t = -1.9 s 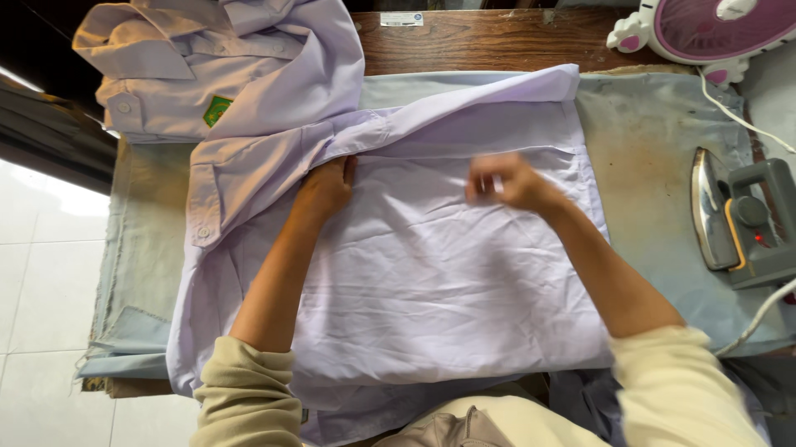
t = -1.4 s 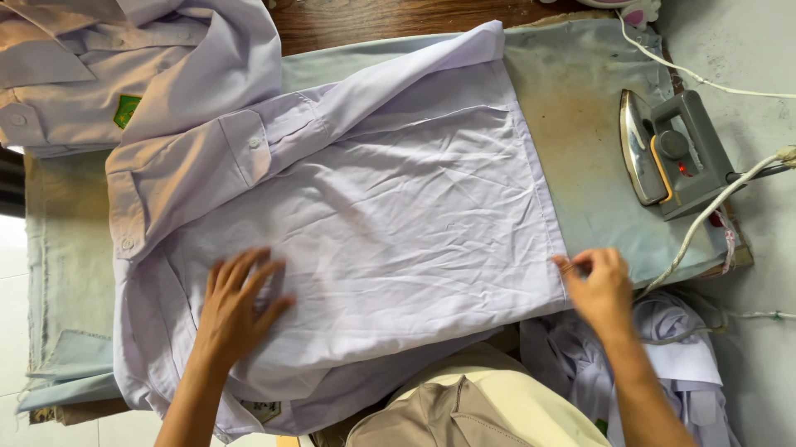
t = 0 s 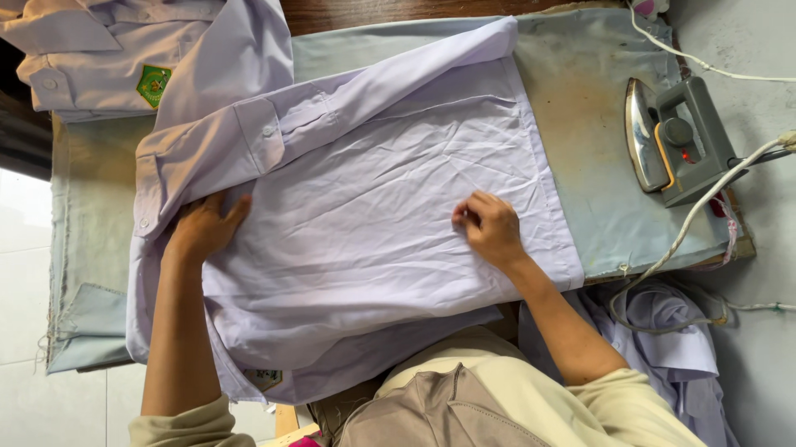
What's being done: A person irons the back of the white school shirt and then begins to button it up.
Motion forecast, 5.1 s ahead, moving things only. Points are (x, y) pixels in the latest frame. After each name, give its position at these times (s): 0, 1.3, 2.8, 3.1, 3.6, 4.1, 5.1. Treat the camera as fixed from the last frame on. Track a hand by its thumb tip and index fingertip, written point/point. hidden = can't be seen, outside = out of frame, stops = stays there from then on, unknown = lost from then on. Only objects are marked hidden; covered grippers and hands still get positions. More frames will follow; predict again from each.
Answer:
grey electric iron: (674, 140) (539, 130) (439, 140) (418, 139) (386, 144) (348, 155) (272, 180)
left hand: (251, 196)/(225, 189) (196, 201)/(193, 216) (191, 196)/(187, 208) (189, 189)/(192, 209) (186, 190)/(190, 208) (195, 216)/(198, 215) (105, 235)/(104, 237)
right hand: (450, 217)/(456, 219) (503, 125)/(545, 109) (398, 148)/(436, 122) (379, 147)/(415, 119) (344, 149)/(381, 124) (311, 170)/(338, 140) (210, 181)/(244, 158)

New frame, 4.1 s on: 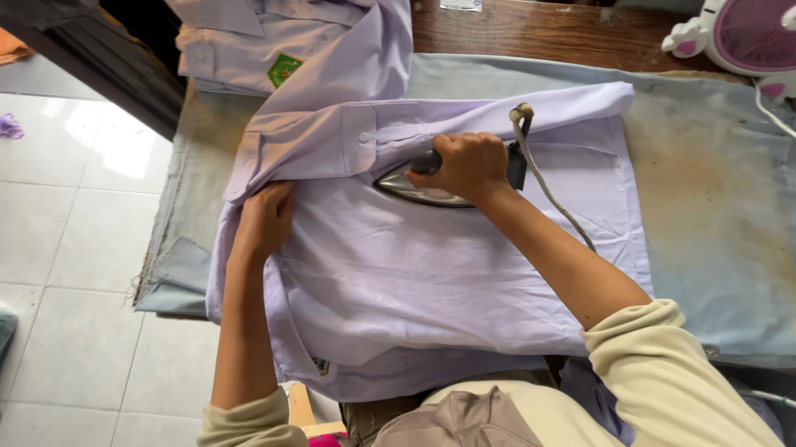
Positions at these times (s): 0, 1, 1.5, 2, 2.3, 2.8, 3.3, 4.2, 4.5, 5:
grey electric iron: (450, 174) (370, 181) (343, 189) (331, 176) (330, 184) (312, 173) (301, 161) (297, 189) (289, 197) (272, 202)
left hand: (294, 199)/(295, 199) (215, 198)/(211, 200) (225, 233)/(221, 238) (256, 235)/(247, 232) (190, 205)/(195, 209) (195, 203)/(197, 206) (253, 253)/(245, 247) (209, 269)/(197, 273) (190, 268)/(184, 258) (202, 282)/(189, 275)
right hand: (414, 181)/(448, 158) (320, 170)/(356, 156) (297, 193)/(332, 165) (278, 162)/(308, 149) (288, 162)/(312, 156) (273, 146)/(294, 138) (274, 127)/(285, 130) (237, 195)/(259, 164) (246, 209)/(248, 178) (230, 224)/(229, 192)

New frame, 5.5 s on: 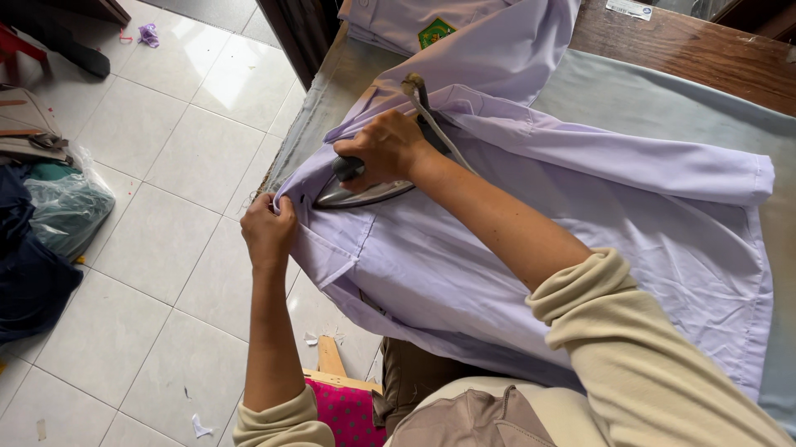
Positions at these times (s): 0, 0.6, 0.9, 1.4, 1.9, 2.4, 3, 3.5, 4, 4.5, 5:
white school shirt: (529, 246) (530, 248) (531, 246) (522, 246) (514, 240) (515, 237) (517, 238) (506, 239) (510, 241) (512, 244) (490, 246)
grey electric iron: (379, 166) (367, 165) (391, 198) (416, 162) (415, 165) (396, 139) (393, 125) (395, 204) (468, 233) (555, 305) (732, 380)
left hand: (282, 202)/(282, 201) (280, 197)/(283, 193) (280, 192)/(284, 190) (280, 192)/(285, 189) (277, 191)/(285, 190) (308, 192)/(308, 185) (304, 193)/(299, 216) (283, 181)/(294, 197) (335, 195)/(313, 189) (342, 190)/(327, 189) (332, 191)/(321, 203)
right hand: (348, 187)/(352, 153) (333, 182)/(342, 151) (364, 222)/(366, 189) (368, 139)/(401, 125) (381, 122)/(406, 110) (393, 92)/(404, 79) (389, 74)/(405, 64) (364, 202)/(369, 170) (432, 226)/(446, 201) (511, 305)/(530, 280) (695, 382)/(721, 368)

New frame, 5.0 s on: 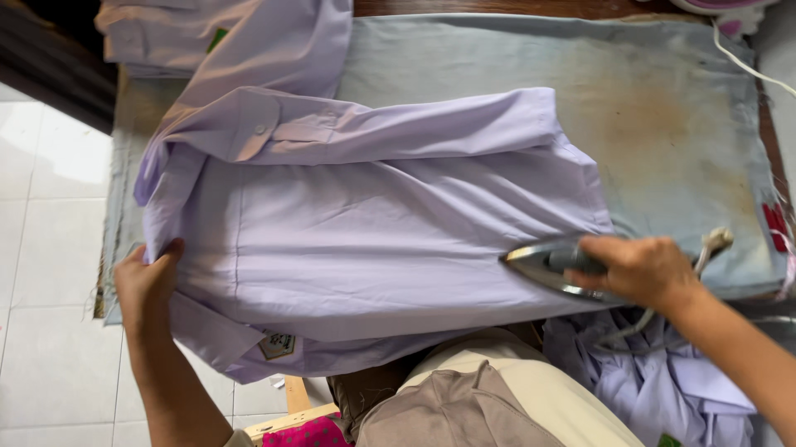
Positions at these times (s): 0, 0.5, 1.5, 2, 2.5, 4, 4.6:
white school shirt: (373, 230) (384, 228) (406, 210) (394, 202) (408, 195) (396, 204) (397, 203)
grey electric iron: (591, 267) (686, 158) (712, 127) (712, 127) (712, 127) (570, 146) (487, 151)
left hand: (178, 245)/(173, 262) (181, 209)/(185, 226) (179, 168)/(182, 151) (350, 148)/(362, 132) (357, 131)/(348, 116) (271, 178)/(258, 150) (201, 211)/(183, 220)
right hand: (570, 279)/(585, 258) (669, 131)/(703, 120) (587, 66)/(585, 62) (533, 144)/(525, 145) (544, 110)/(544, 81) (525, 139)/(580, 126) (447, 161)/(489, 134)

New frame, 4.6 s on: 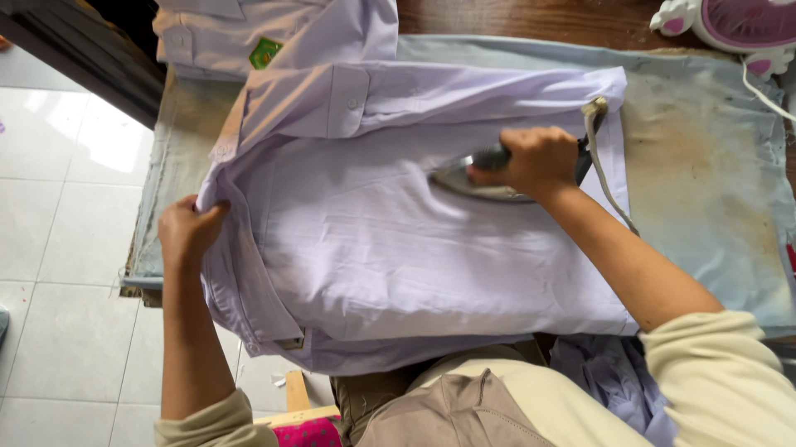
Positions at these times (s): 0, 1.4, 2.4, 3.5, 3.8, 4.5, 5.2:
white school shirt: (417, 214) (420, 214) (417, 213) (413, 214) (409, 214) (404, 207) (394, 211)
grey electric iron: (510, 170) (350, 175) (362, 216) (425, 191) (514, 232) (624, 270) (550, 280)
left hand: (230, 205)/(212, 212) (194, 186)/(200, 225) (185, 190)/(194, 229) (184, 191)/(191, 227) (182, 189)/(179, 228) (179, 190)/(176, 233) (174, 188)/(174, 231)
right hand: (470, 177)/(513, 154) (308, 186)/(339, 158) (317, 231)/(355, 199) (383, 202)/(425, 172) (465, 230)/(521, 223) (585, 269)/(640, 267) (507, 281)/(557, 286)

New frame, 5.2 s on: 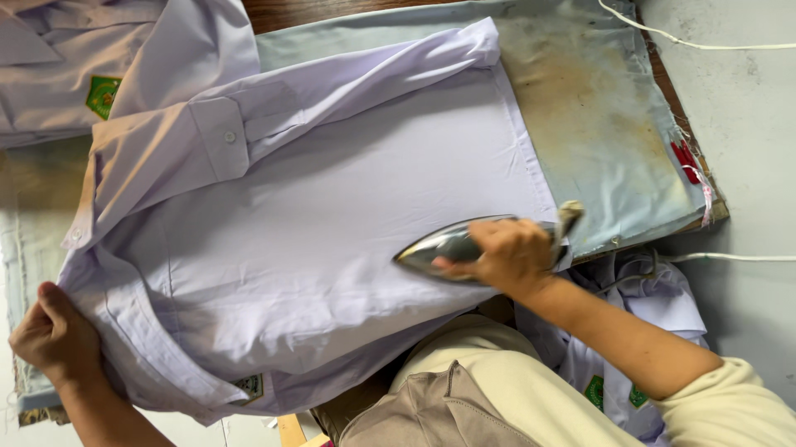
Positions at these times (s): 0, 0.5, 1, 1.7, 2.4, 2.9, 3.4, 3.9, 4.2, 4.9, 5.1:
grey electric iron: (476, 251) (540, 116) (547, 187) (517, 143) (516, 197) (443, 244) (445, 166) (419, 193) (365, 173) (226, 278) (232, 293)
left hand: (43, 284)/(63, 332) (44, 287)/(68, 341) (43, 289)/(68, 337) (29, 294)/(64, 308) (34, 285)/(54, 334) (33, 286)/(53, 339) (33, 288)/(49, 342) (33, 292)/(50, 342) (32, 290)/(51, 338) (45, 287)/(60, 333) (27, 296)/(52, 334)
right hand: (435, 267)/(484, 254) (506, 82)/(559, 91) (505, 172)/(563, 178) (476, 141)/(518, 131) (479, 216)/(527, 195) (404, 268)/(455, 247) (405, 175)/(454, 159) (375, 198)/(423, 177) (323, 184)/(371, 159) (161, 315)/(199, 275) (170, 329)/(207, 291)

